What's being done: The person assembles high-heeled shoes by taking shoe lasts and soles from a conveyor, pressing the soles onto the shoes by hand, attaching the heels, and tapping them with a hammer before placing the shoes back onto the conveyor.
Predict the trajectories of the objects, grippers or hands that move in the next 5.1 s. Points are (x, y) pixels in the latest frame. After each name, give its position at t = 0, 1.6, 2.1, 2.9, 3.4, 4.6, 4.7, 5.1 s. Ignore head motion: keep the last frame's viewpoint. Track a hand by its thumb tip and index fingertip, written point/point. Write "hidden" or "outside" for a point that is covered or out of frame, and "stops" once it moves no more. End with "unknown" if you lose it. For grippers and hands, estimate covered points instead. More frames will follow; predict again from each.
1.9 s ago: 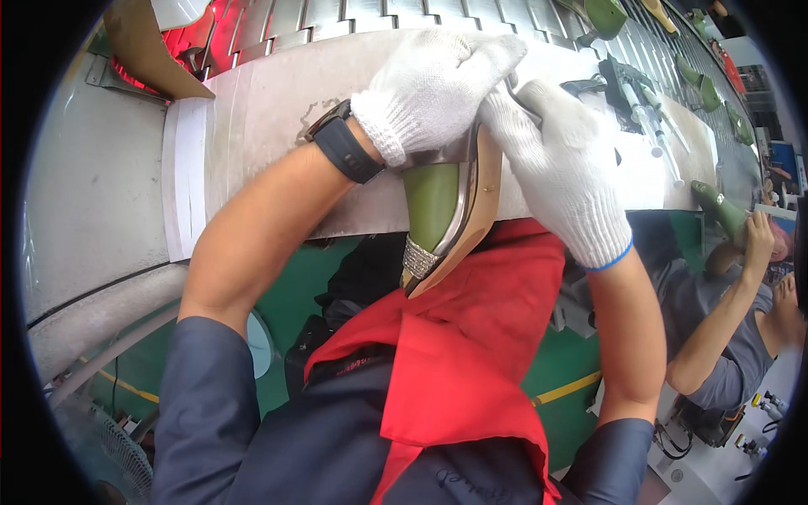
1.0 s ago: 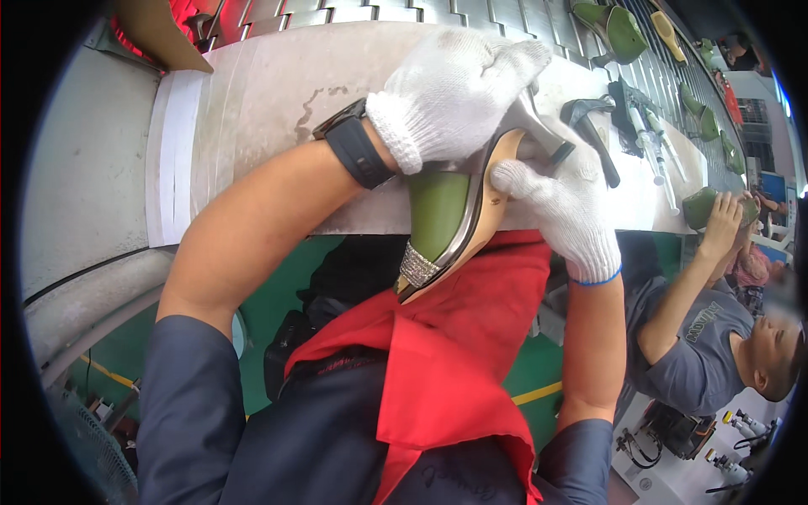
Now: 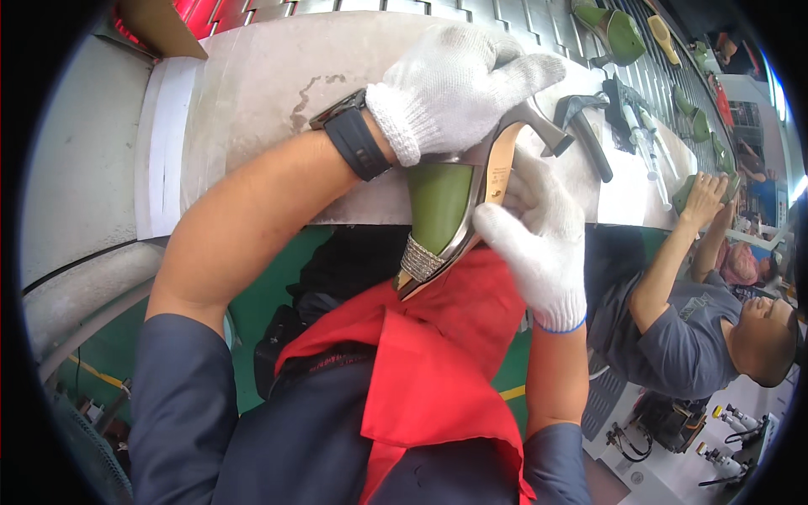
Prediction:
green high-heeled shoe with shiny silver trim on a last: (460, 196) (431, 176) (419, 182) (425, 174) (453, 142) (501, 145) (505, 144) (511, 142)
black cobbler's hammer: (581, 122) (581, 122) (581, 122) (581, 122) (581, 122) (591, 191) (581, 184) (613, 171)
left hand: (539, 69)/(532, 67) (408, 246)/(406, 156) (416, 255)/(409, 168) (430, 260)/(416, 176) (474, 253)/(441, 145) (494, 157)/(528, 80) (495, 161)/(540, 85) (500, 163)/(549, 85)
right hand: (479, 187)/(503, 131) (438, 212)/(473, 136) (422, 234)/(428, 135) (431, 243)/(438, 147) (471, 185)/(468, 105) (589, 185)/(571, 154) (587, 174)/(561, 148) (574, 173)/(571, 136)

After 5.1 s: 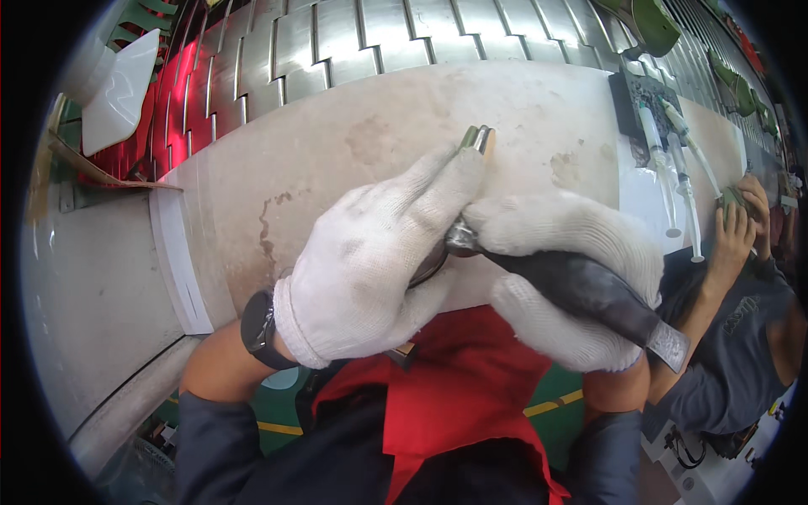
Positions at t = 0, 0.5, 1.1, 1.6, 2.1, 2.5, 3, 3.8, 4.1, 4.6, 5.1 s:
green high-heeled shoe with shiny silver trim on a last: (432, 250) (440, 241) (439, 248) (442, 253) (417, 253) (415, 251) (436, 243) (514, 368) (443, 379) (388, 286) (391, 268)
black cobbler's hammer: (568, 280) (583, 229) (555, 281) (442, 395) (434, 385) (431, 389) (544, 311) outside outside (511, 383) (513, 390)
left hand: (437, 264)/(472, 151) (431, 268)/(454, 154) (435, 270)/(457, 150) (431, 276)/(454, 154) (402, 249)/(421, 184) (407, 250)/(422, 190) (433, 267)/(419, 177) (555, 364)/(661, 320) (535, 377)/(639, 402) (427, 340)/(411, 337) (428, 331)/(417, 335)
right hand: (503, 293)/(502, 235) (523, 242)/(519, 193) (506, 283)/(503, 231) (415, 344)/(424, 318) (415, 356)/(415, 328) (408, 369)/(404, 342) (493, 294)/(487, 268) outside/(603, 483) outside/(656, 474) (490, 363)/(484, 334) (490, 382)/(490, 343)

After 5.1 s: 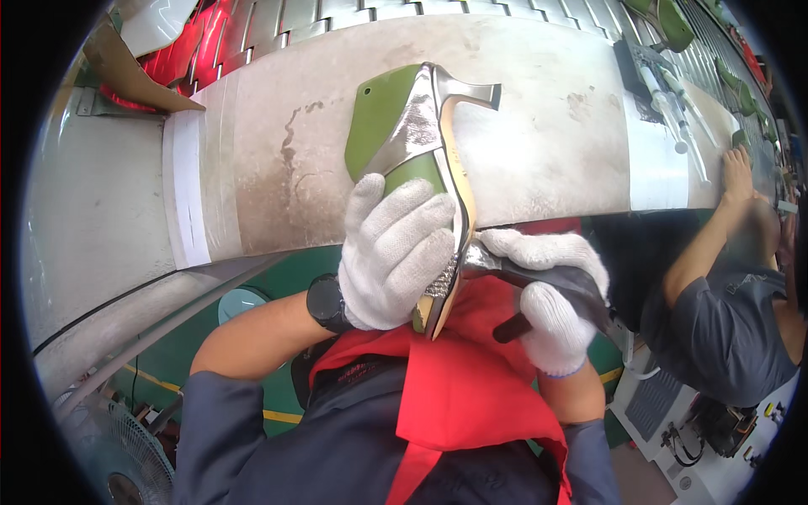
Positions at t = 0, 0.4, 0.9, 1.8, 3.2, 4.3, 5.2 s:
green high-heeled shoe with shiny silver trim on a last: (417, 170) (414, 170) (414, 172) (426, 182) (418, 172) (415, 169) (426, 311)
black cobbler's hammer: (555, 283) (559, 354) (582, 343) (591, 225) (605, 238) (560, 119) (560, 119)
left hand: (447, 252)/(444, 232) (446, 250)/(454, 230) (450, 242)/(452, 224) (463, 270)/(465, 262) (457, 238)/(457, 235) (211, 155)/(299, 93) (348, 306)/(383, 118)
right hand: (524, 289)/(522, 240) (477, 346)/(478, 309) (496, 340)/(502, 293) (506, 180)/(500, 149) (518, 233)/(514, 185) (606, 219)/(491, 172) (466, 353)/(463, 355)

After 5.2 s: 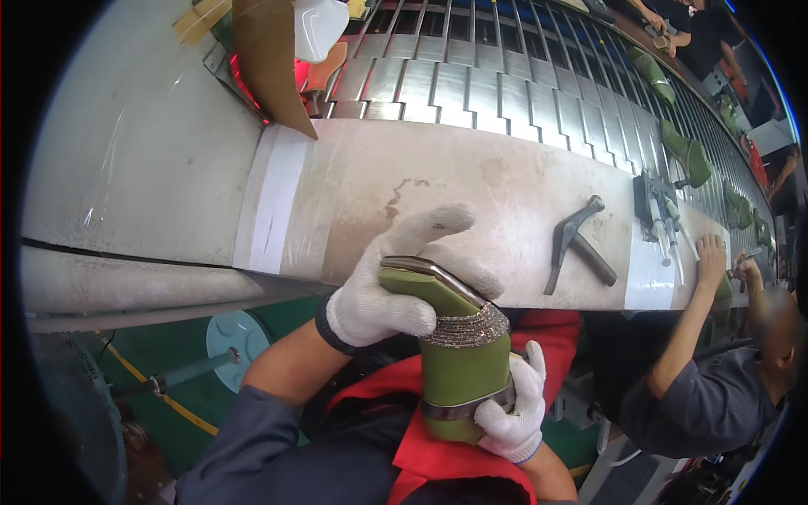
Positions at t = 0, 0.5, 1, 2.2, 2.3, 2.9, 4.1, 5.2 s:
green high-heeled shoe with shiny silver trim on a last: (461, 353) (585, 166) (583, 95) (615, 113) stops
tan sole with dark heel: (326, 67) (326, 67) (326, 67) (528, 176) (518, 177) (492, 160) (482, 176) (570, 192)
green shoe last with dark and rhinestone straps: (357, 8) (357, 8) (357, 8) (357, 8) (357, 8) hidden outside (419, 121)
left hand: (423, 330)/(466, 213) (471, 283)/(471, 233) (461, 244)/(457, 199) (491, 187)/(506, 180) (488, 195)/(502, 187) (430, 252)/(443, 224) (392, 13)/(351, 15) (404, 177)/(350, 109)
right hand: (467, 407)/(469, 404) (607, 198)/(587, 164) (577, 119)/(594, 109) (515, 187)/(529, 165) (517, 187)/(524, 170) (488, 194)/(488, 193) (490, 258)/(512, 231) (550, 236)/(568, 212)

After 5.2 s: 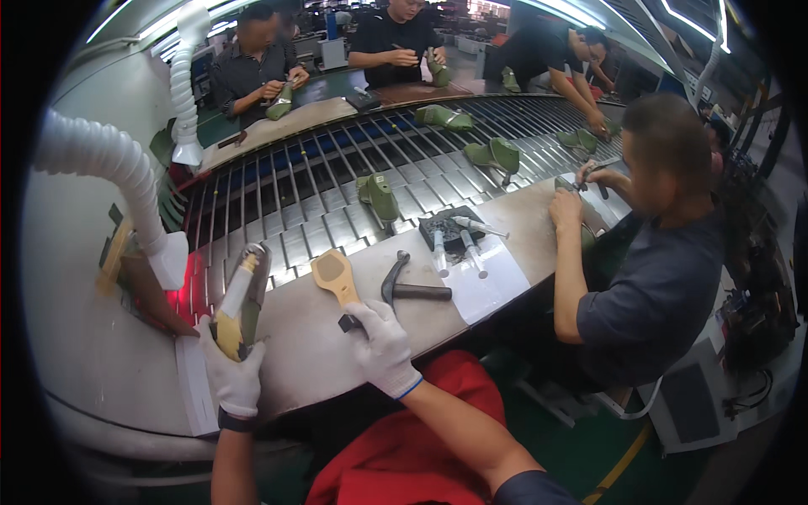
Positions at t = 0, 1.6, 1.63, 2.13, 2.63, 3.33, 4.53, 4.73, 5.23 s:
tan sole with dark heel: (341, 288) (292, 370) (292, 370) (292, 372) (280, 380) (270, 381) (257, 386) (237, 397) (232, 400)
green shoe last with dark and rhinestone straps: (240, 303) (155, 349) (154, 349) (150, 343) (138, 342) (153, 353) (123, 340) (130, 349) (158, 349)
left hand: (255, 341)/(204, 313) (259, 368)/(276, 302) (263, 370)/(277, 301) (279, 378)/(280, 304) (217, 343)/(275, 311) (227, 293)/(262, 305) (203, 341)/(224, 332) (186, 339)/(217, 336) (212, 356)/(204, 342)
right hand: (360, 323)/(351, 301) (310, 381)/(300, 379) (309, 380)/(299, 379) (305, 379)/(296, 379) (301, 385)/(295, 387) (288, 382)/(285, 393) (286, 394)/(283, 396) (268, 421)/(270, 409) (249, 419)/(251, 405)

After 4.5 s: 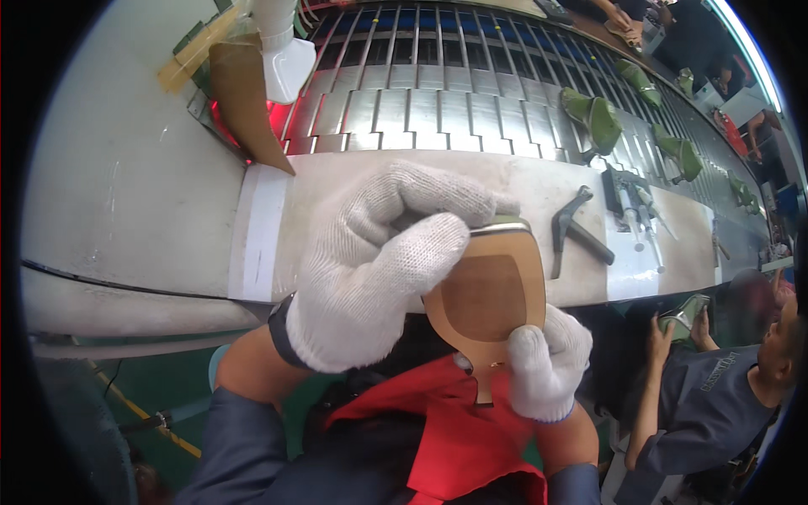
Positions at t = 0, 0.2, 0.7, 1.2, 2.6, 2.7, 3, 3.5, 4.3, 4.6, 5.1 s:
tan sole with dark heel: (486, 309) (433, 311) (408, 306) (394, 287) (448, 280) (452, 292) (436, 305) (423, 293) (432, 290) (467, 290) (473, 289)
green shoe last with dark and rhinestone straps: (492, 259) (473, 281) (451, 270) (437, 256) (425, 268) (426, 281) (417, 274) (407, 274) (407, 275) (438, 288) (443, 291)
left hand: (443, 212)/(477, 207) (413, 198)/(447, 204) (405, 227)/(397, 198) (384, 224)/(370, 173) (397, 139)/(449, 171) (425, 157)/(472, 189) (406, 164)/(473, 215) (380, 162)/(468, 215) (443, 167)/(462, 179) (498, 177)/(505, 193) (499, 172)/(507, 194)
right hand: (506, 325)/(480, 316) (444, 345)/(445, 324) (415, 336)/(422, 312) (421, 307)/(435, 299) (482, 324)/(500, 286) (477, 308)/(502, 258) (456, 286)/(451, 246) (445, 277)/(439, 237) (470, 253)/(480, 223) (477, 261)/(490, 244) (469, 257)/(477, 251)

